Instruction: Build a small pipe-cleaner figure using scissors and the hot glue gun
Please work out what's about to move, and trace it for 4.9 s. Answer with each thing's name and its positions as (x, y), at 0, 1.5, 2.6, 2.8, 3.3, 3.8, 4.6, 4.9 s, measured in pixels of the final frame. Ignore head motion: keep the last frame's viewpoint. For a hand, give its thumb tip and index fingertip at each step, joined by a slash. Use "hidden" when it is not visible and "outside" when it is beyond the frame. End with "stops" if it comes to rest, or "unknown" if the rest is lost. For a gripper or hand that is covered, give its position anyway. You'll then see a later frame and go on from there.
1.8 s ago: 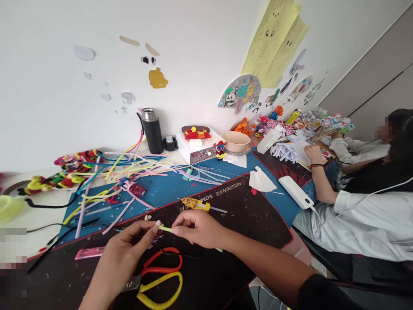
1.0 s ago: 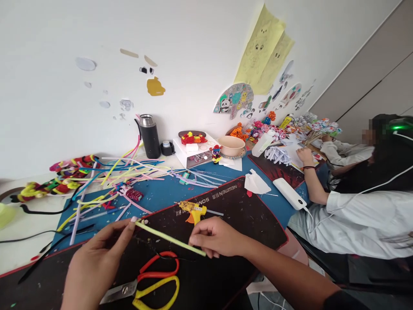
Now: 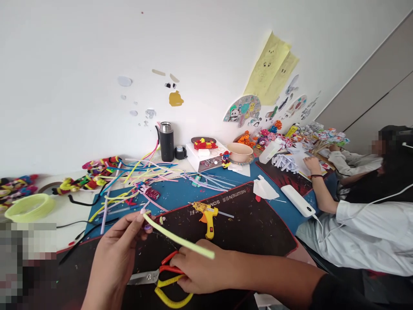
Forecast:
scissors with red and yellow handles: (163, 276) (178, 239) (176, 244) (183, 244) (182, 248) (177, 245) (177, 231) (179, 231)
small magenta and white pipe-cleaner figure: (146, 221) (146, 216) (136, 214) (124, 213) (131, 212) (139, 212) (152, 221) (153, 222)
pale yellow-green pipe cleaner: (177, 239) (148, 231) (171, 233) (151, 227) (166, 206) (177, 203) (190, 213) (189, 212)
left hand: (145, 213)/(145, 215) (143, 209)/(142, 212) (140, 213)/(141, 214) (125, 210)/(127, 213) (132, 210)/(135, 213) (142, 211)/(141, 216) (157, 216)/(152, 225) (156, 216)/(153, 223)
right hand: (176, 286)/(176, 270) (183, 269)/(172, 253) (173, 245)/(156, 251) (189, 236)/(165, 250) (174, 251)/(162, 260) (162, 260)/(167, 243) (167, 243)/(176, 229) (170, 242)/(177, 227)

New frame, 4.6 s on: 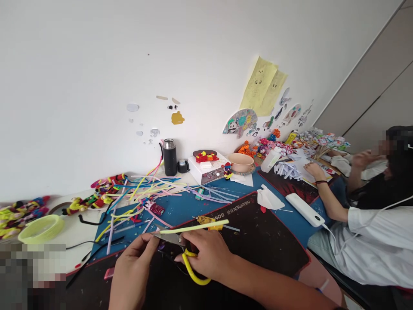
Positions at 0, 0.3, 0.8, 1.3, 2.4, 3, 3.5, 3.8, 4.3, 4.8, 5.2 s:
scissors with red and yellow handles: (183, 247) (184, 247) (186, 246) (186, 247) (186, 247) (189, 241) (180, 299) (173, 301) (179, 291) stops
small magenta and white pipe-cleaner figure: (158, 237) (159, 238) (160, 242) (162, 241) (163, 242) (159, 238) (141, 233) (155, 234) (171, 238) (178, 239) (180, 239)
pale yellow-green pipe cleaner: (194, 227) (193, 226) (190, 217) (187, 209) (185, 207) (192, 212) stops
left hand: (163, 232)/(158, 241) (161, 232)/(158, 240) (163, 232)/(160, 239) (165, 232)/(162, 239) (164, 231)/(162, 238) (159, 229)/(157, 234) (141, 230)/(139, 234) (155, 230)/(153, 234) (172, 235)/(169, 235) (182, 239)/(177, 240) (182, 240)/(179, 240)
right hand: (173, 261)/(181, 245) (176, 260)/(182, 243) (179, 253)/(182, 245) (188, 252)/(183, 246) (189, 252)/(184, 248) (181, 249)/(181, 247) outside/(179, 290) (176, 308)/(173, 296) (177, 242)/(175, 238) (176, 239)/(175, 237) (177, 238)/(178, 240)

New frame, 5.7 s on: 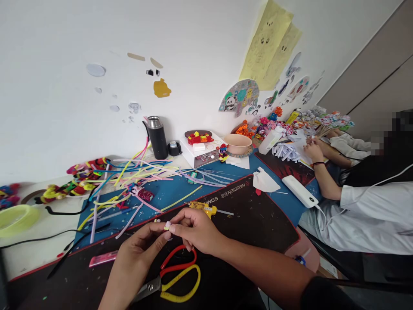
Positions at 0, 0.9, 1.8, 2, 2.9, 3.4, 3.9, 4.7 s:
small magenta and white pipe-cleaner figure: (168, 228) (165, 229) (166, 233) (167, 234) (170, 236) (156, 229) (155, 229) (150, 229)
left hand: (172, 231)/(171, 229) (166, 233)/(165, 226) (170, 232)/(170, 226) (169, 231)/(171, 226) (169, 230)/(170, 228) (151, 224)/(151, 222) (150, 226)/(150, 222) (147, 223)/(149, 221)
right hand: (164, 228)/(171, 227) (174, 216)/(174, 224) (167, 227)/(173, 228) (167, 226)/(173, 228) (168, 228)/(176, 230) (207, 214)/(213, 223) (202, 224)/(211, 226) (205, 215)/(201, 219)

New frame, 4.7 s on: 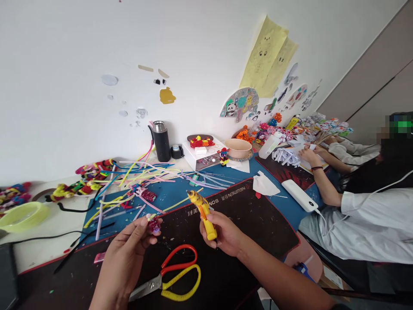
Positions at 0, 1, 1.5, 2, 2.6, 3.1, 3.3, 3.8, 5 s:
yellow hot glue gun: (203, 209) (189, 217) (187, 220) (188, 215) (187, 210) stops
right hand: (206, 215)/(202, 219) (194, 218)/(182, 239) (191, 223)/(181, 244) (188, 219)/(174, 238) (180, 215)/(185, 233) (177, 218)/(184, 231) (178, 218)/(184, 230) (177, 219)/(186, 231) (177, 220)/(189, 233)

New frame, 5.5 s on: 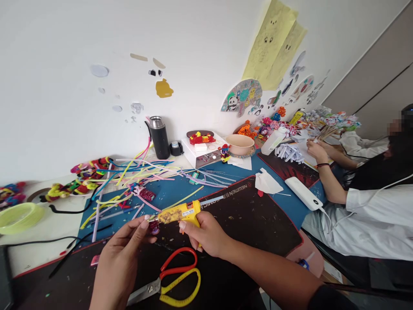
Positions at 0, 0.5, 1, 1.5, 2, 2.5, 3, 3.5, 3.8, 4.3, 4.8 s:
yellow hot glue gun: (186, 214) (189, 211) (187, 213) (187, 214) (188, 212) (194, 210) (189, 213) (190, 213) (191, 213) (199, 218) (196, 220)
right hand: (176, 224)/(184, 234) (181, 219)/(185, 235) (178, 222)/(182, 237) (179, 222)/(182, 238) (180, 220)/(184, 237) (187, 217)/(187, 231) (182, 219)/(182, 234) (183, 220)/(182, 234) (184, 219)/(184, 234) (192, 221)/(194, 233) (196, 227)/(210, 236)

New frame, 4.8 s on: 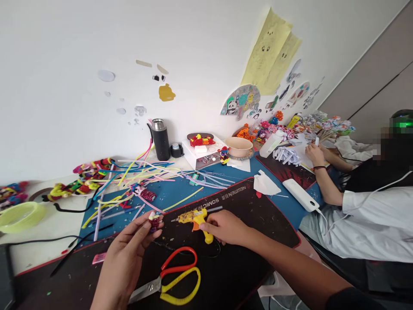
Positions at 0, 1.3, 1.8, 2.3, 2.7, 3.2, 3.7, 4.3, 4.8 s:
yellow hot glue gun: (197, 219) (204, 211) stops
small magenta and white pipe-cleaner figure: (155, 221) (170, 224) (171, 224) (170, 225) (171, 224) (171, 226) (170, 225) (167, 224) (166, 226)
left hand: (154, 220)/(151, 215) (170, 222)/(166, 212) (170, 223)/(167, 212) (167, 222)/(166, 213) (166, 222)/(165, 213) (170, 225)/(168, 215) (168, 225)/(166, 215) (164, 224)/(163, 215) (164, 225)/(162, 216)
right hand: (196, 227)/(210, 236) (168, 222)/(171, 223) (168, 222)/(170, 223) (167, 222)/(171, 224) (169, 219)/(175, 222) (169, 225)/(172, 224) (168, 225)/(173, 226) (162, 229)/(170, 226) (162, 231)/(168, 228)

